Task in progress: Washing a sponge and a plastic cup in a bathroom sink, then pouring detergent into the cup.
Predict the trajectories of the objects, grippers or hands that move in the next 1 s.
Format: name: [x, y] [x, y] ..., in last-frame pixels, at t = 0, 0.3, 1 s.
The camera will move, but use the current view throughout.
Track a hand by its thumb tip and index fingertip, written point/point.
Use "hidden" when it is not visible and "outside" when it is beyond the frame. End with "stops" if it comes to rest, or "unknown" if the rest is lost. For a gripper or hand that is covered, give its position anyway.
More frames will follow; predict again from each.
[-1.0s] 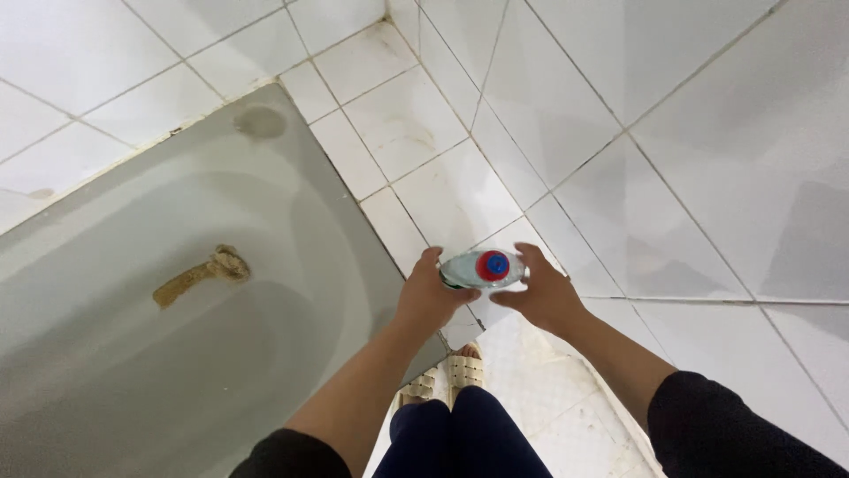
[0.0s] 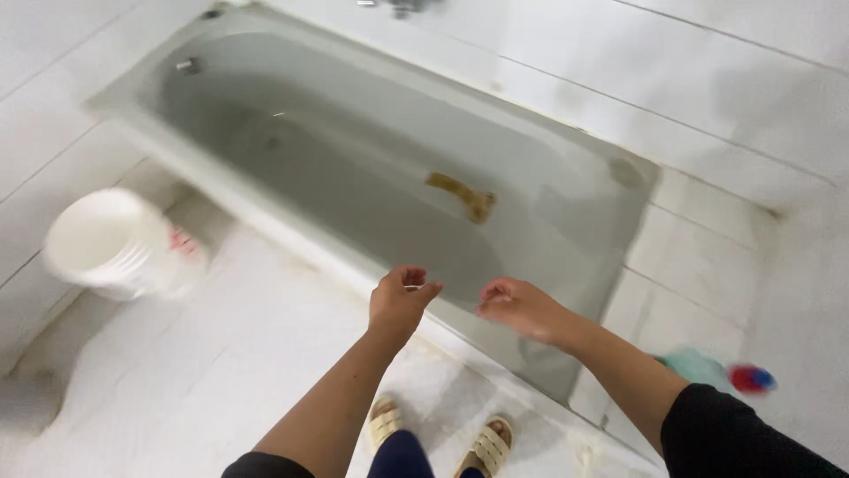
left hand: [438, 285]/[421, 277] [308, 327]/[294, 326] outside
right hand: [476, 311]/[479, 304] [356, 334]/[362, 314] outside

